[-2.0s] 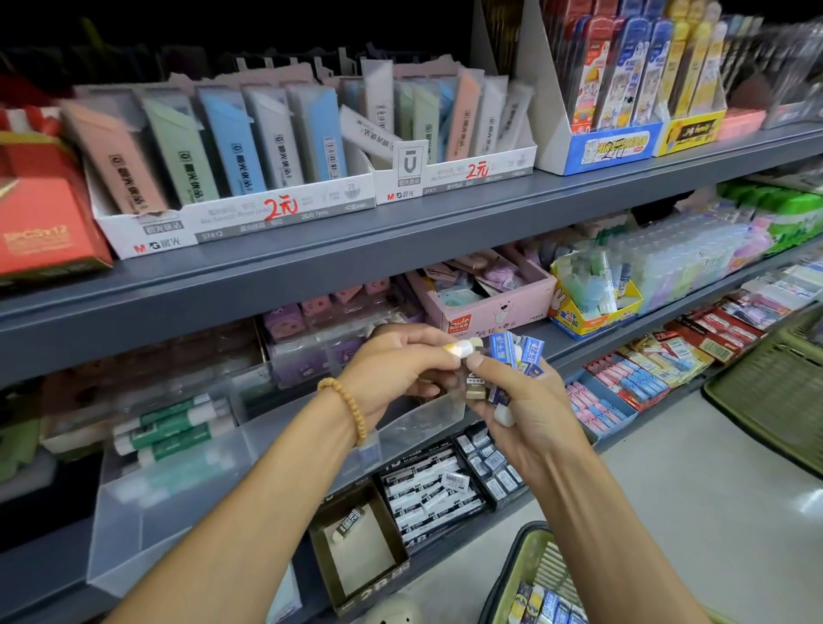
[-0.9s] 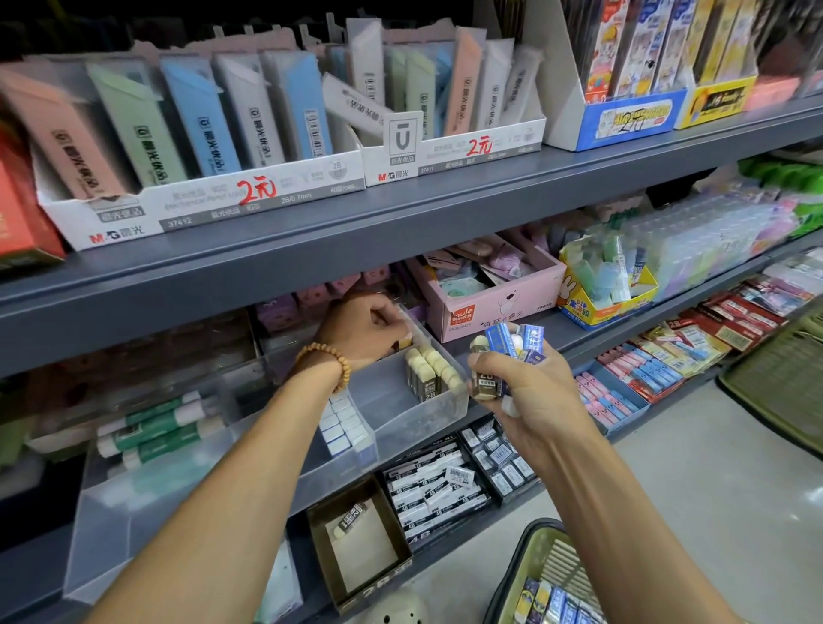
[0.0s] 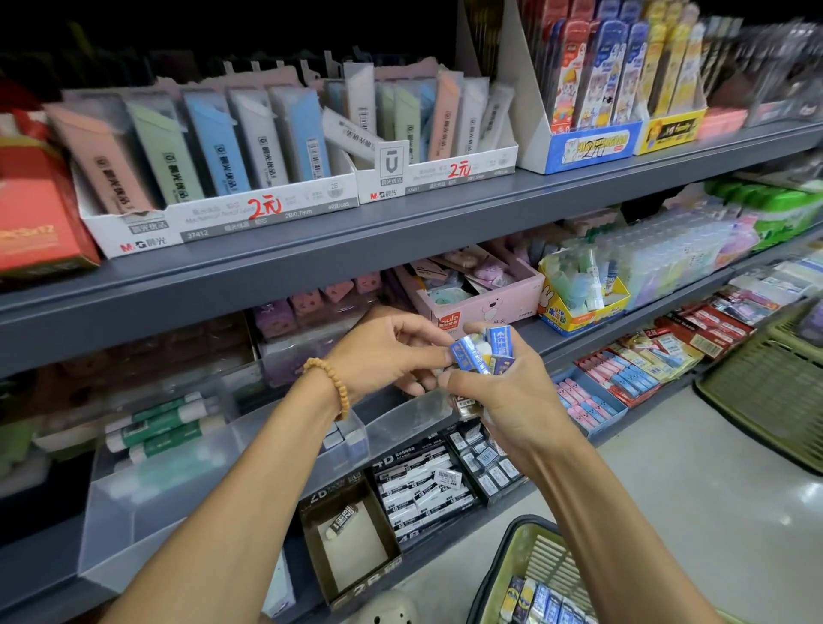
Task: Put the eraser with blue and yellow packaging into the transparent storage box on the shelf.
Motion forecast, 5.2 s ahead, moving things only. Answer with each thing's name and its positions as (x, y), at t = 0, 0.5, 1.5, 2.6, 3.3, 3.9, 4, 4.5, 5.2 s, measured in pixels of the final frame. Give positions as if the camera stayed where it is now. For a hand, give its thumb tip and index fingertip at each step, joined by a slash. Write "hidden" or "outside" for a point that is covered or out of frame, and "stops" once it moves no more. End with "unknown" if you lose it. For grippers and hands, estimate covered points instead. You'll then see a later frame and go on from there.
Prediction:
bunch of assorted erasers: (484, 356) (497, 364) (507, 391) (435, 396) (442, 433) (436, 435) (429, 436) (427, 412) (524, 409)
cream eraser in brown 2B sleeve: (460, 396) (438, 367) (425, 381) hidden hidden hidden hidden hidden hidden
white eraser in blue sleeve: hidden hidden (493, 388) (326, 381) (335, 428) (337, 436) (337, 439) hidden hidden
cream eraser in brown 2B sleeve: hidden hidden hidden hidden (419, 418) (413, 418) (405, 420) (389, 403) (417, 356)
left hand: (454, 361)/(455, 352) (430, 350)/(432, 342) (429, 376)/(426, 372) (314, 387)/(322, 361) (326, 430)/(334, 416) (343, 432)/(349, 431) (338, 440)/(345, 438) (388, 405)/(392, 404) (413, 349)/(415, 344)
right hand: (426, 389)/(454, 333) (446, 383)/(470, 341) (457, 402)/(475, 383) (394, 384)/(395, 369) (401, 425)/(404, 416) (404, 429)/(401, 413) (400, 435)/(394, 418) (390, 412)/(387, 400) (495, 387)/(499, 395)

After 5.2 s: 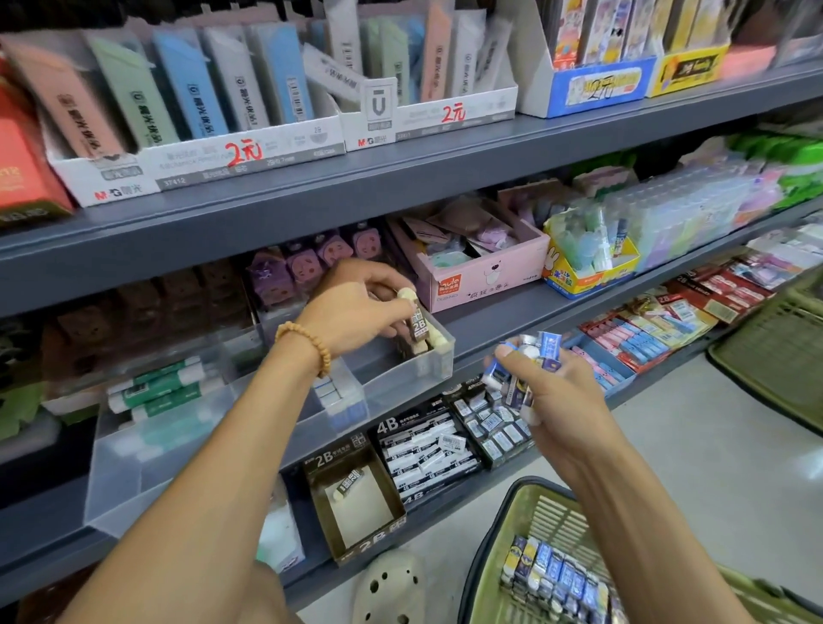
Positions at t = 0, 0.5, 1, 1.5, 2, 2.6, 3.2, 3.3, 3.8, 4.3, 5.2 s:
bunch of assorted erasers: (523, 367) (532, 369) (517, 357) (453, 365) (421, 372) (392, 365) (374, 357) (378, 354) (406, 363) (411, 381) (467, 348)
cream eraser in brown 2B sleeve: (414, 316) (429, 345) hidden hidden hidden hidden hidden hidden hidden hidden hidden
white eraser in blue sleeve: (498, 371) (493, 364) (476, 345) (314, 347) (306, 385) (298, 390) (289, 396) (287, 398) hidden hidden hidden
white eraser in blue sleeve: hidden hidden hidden hidden (399, 359) (357, 364) (318, 350) (300, 348) (304, 386) (306, 393) (303, 387)
blue and yellow eraser: hidden hidden hidden hidden (415, 365) (377, 363) (354, 347) (355, 346) (382, 355) (376, 365) (351, 306)
white eraser in blue sleeve: hidden hidden hidden hidden hidden (399, 356) (378, 338) (381, 337) (407, 349) (408, 369) (451, 322)
left hand: (410, 309)/(412, 304) (428, 334)/(426, 344) (463, 354)/(461, 343) (295, 349)/(291, 327) (294, 375)/(306, 369) (341, 359)/(343, 353) (307, 373)/(326, 325) (295, 369)/(305, 338) (307, 386)/(306, 375) (309, 387)/(304, 374) (347, 308)/(345, 292)
right hand: (493, 346)/(498, 353) (495, 360)/(501, 358) (475, 343)/(477, 336) (414, 345)/(415, 349) (385, 372)/(389, 367) (352, 376)/(357, 372) (336, 342)/(335, 348) (344, 332)/(339, 345) (369, 343)/(373, 367) (373, 377)/(374, 386) (441, 344)/(433, 337)

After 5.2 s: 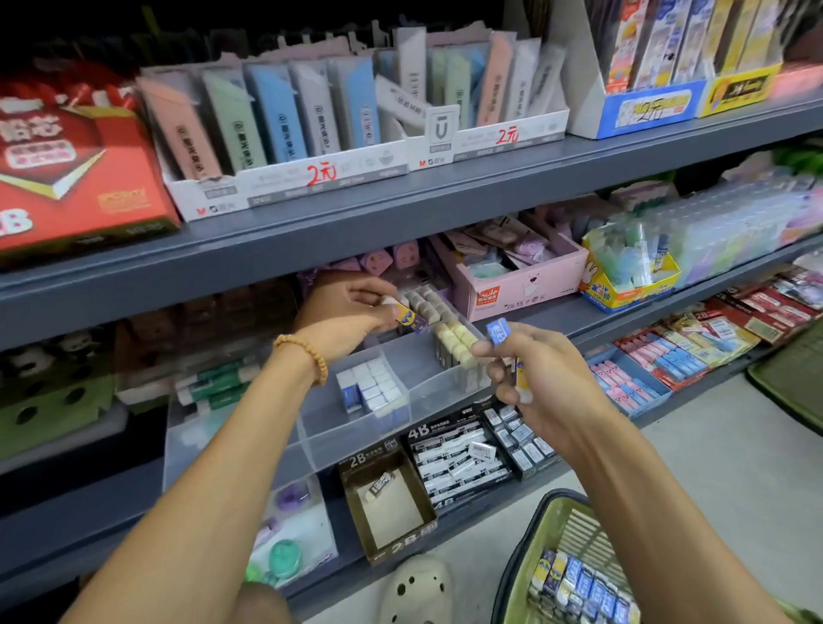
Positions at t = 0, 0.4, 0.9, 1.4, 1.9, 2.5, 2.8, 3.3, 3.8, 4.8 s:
bunch of assorted erasers: (512, 356) (523, 326) (521, 323) (518, 329) hidden hidden hidden hidden hidden hidden
white eraser in blue sleeve: (498, 331) (502, 308) (489, 309) (473, 319) (426, 336) (355, 397) stops
blue and yellow eraser: (521, 378) (531, 342) (528, 328) (523, 333) (515, 374) (488, 394) (442, 380) (477, 420) (521, 537) (534, 524)
left hand: (396, 314)/(396, 299) (405, 307)/(405, 291) (413, 317)/(415, 304) (419, 297)/(415, 297) (419, 319)/(421, 315) (357, 388)/(362, 381) (359, 399)/(362, 383) (477, 428)/(479, 420) (518, 540)/(521, 537) (533, 522)/(532, 517)
right hand: (486, 352)/(478, 345) (495, 320)/(489, 319) (485, 323)/(483, 319) (469, 333)/(480, 326) (501, 350)/(478, 328) (471, 369)/(466, 363) (460, 378)/(467, 370) (511, 417)/(512, 410) outside (613, 590)/(623, 622)

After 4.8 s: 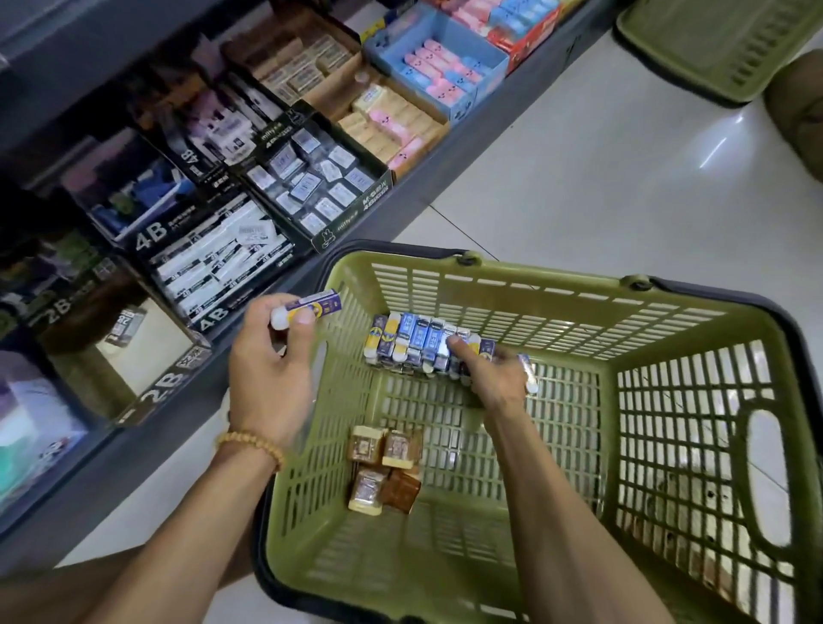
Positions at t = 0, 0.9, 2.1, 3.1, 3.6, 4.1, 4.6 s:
blue and yellow eraser: (307, 309) (307, 308) hidden outside outside outside outside
bunch of assorted erasers: (495, 360) (491, 360) outside outside outside outside outside
right hand: (448, 333)/(473, 350) (456, 350)/(472, 353) outside outside outside outside outside

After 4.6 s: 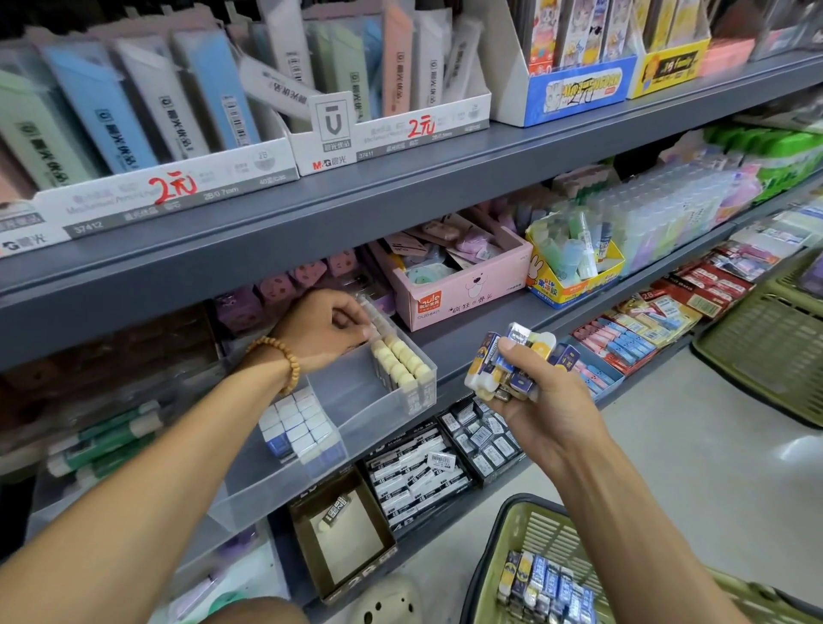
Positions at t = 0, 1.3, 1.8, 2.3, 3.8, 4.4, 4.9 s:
bunch of assorted erasers: (517, 363) (453, 338) (469, 331) (467, 332) (460, 332) (449, 350) (436, 352)
blue and yellow eraser: (481, 359) (372, 308) (322, 312) (318, 307) (328, 334) hidden hidden
blue and yellow eraser: hidden (421, 343) (437, 336) (437, 334) (429, 338) (412, 355) (370, 321)
left hand: (371, 333)/(369, 329) (344, 321)/(346, 309) (317, 316)/(319, 296) (318, 301)/(322, 294) (330, 341)/(325, 323) (416, 386)/(412, 343) (357, 334)/(364, 318)
right hand: (491, 349)/(489, 347) (415, 316)/(414, 318) (434, 308)/(434, 307) (436, 309)/(436, 306) (429, 312)/(428, 313) (405, 330)/(401, 325) (396, 334)/(393, 327)

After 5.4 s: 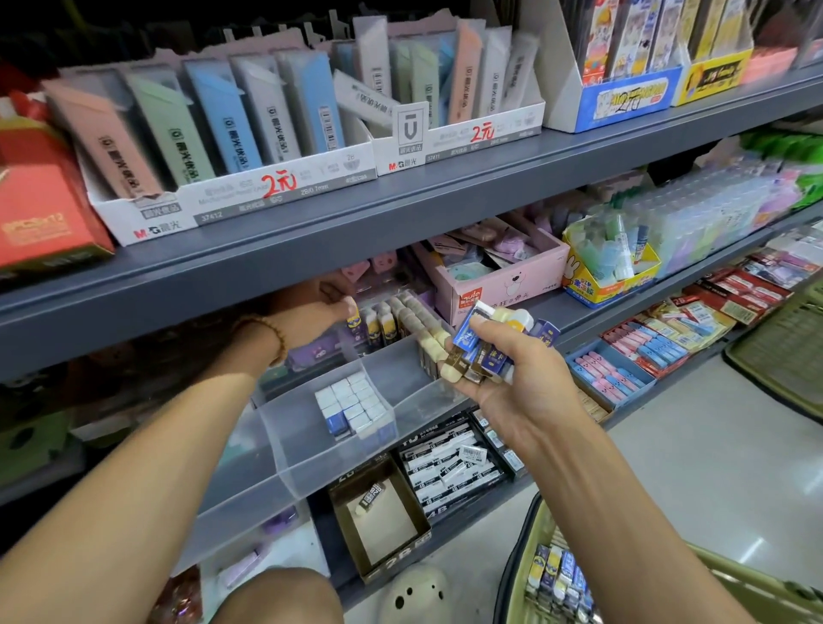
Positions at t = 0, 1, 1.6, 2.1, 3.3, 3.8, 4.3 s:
bunch of assorted erasers: (495, 345) (487, 349) (462, 372) (484, 402) (493, 394) (571, 414) (545, 404)
white eraser in blue sleeve: (471, 327) (461, 335) (426, 373) (331, 418) hidden hidden hidden
cream eraser in brown 2B sleeve: (455, 367) (448, 373) (431, 410) (442, 424) (430, 386) (426, 348) (416, 354)
left hand: (352, 309)/(355, 297) (361, 321)/(357, 310) (425, 352)/(433, 344) (322, 412)/(327, 401) (414, 407)/(414, 395) (420, 344)/(418, 341) (416, 344)/(418, 341)
right hand: (462, 324)/(465, 314) (450, 330)/(455, 317) (414, 373)/(428, 355) (445, 397)/(451, 371) (441, 378)/(455, 359) (526, 398)/(540, 380) (503, 395)/(511, 371)

